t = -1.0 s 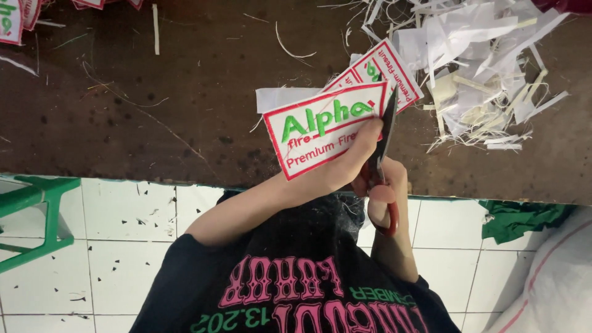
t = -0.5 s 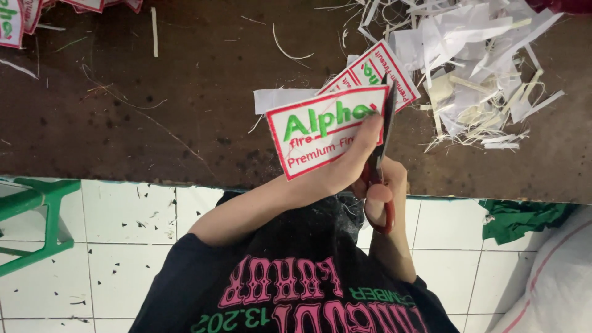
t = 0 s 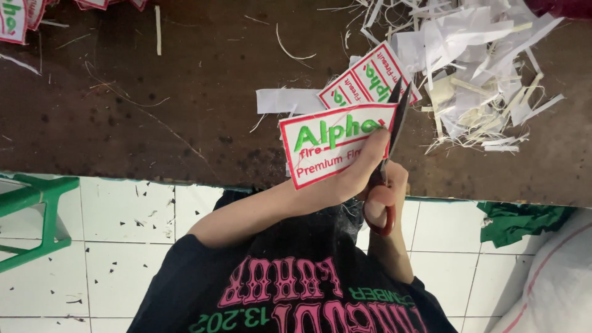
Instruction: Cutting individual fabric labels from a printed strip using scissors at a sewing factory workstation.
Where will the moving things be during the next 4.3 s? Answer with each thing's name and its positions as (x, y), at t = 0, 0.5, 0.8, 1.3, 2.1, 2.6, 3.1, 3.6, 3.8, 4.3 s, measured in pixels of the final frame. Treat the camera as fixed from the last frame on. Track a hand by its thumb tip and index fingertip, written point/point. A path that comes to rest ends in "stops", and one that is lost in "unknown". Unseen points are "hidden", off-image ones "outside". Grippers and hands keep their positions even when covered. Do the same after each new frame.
red-bordered Alpha fabric label: (336, 144) (346, 148) (327, 110) (333, 114) (335, 124) (330, 119) (329, 99) (334, 105) (334, 101) (340, 112)
red-handled scissors: (384, 166) (394, 165) (412, 166) (421, 160) (418, 160) (417, 160) (416, 155) (415, 155) (416, 155) (409, 152)
left hand: (397, 157)/(378, 160) (397, 159)/(374, 168) (359, 106)/(372, 108) (368, 120)/(377, 125) (374, 130)/(379, 140) (375, 128)/(378, 145) (370, 122)/(378, 105) (374, 124)/(382, 110) (362, 113)/(370, 95) (366, 119)/(374, 110)
right hand: (372, 174)/(365, 194) (388, 183)/(366, 178) (416, 206)/(380, 179) (387, 191)/(437, 157) (390, 200)/(438, 162) (382, 194)/(435, 172) (390, 195)/(434, 170) (379, 189)/(430, 170) (382, 193)/(435, 170) (383, 198)/(417, 156)

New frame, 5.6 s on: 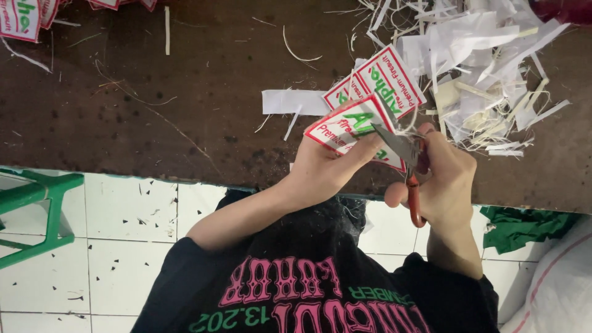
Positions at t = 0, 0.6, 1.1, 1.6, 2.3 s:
red-bordered Alpha fabric label: (356, 129) (354, 125) (355, 130) (364, 139) (365, 142)
left hand: (381, 147)/(388, 120) (365, 121)/(367, 117) (366, 126)/(366, 128) (376, 135)/(376, 134) (377, 136)/(379, 132)
right hand: (383, 208)/(420, 161) (381, 199)/(427, 171) (375, 198)/(427, 174) (367, 186)/(432, 179) (388, 207)/(418, 163)

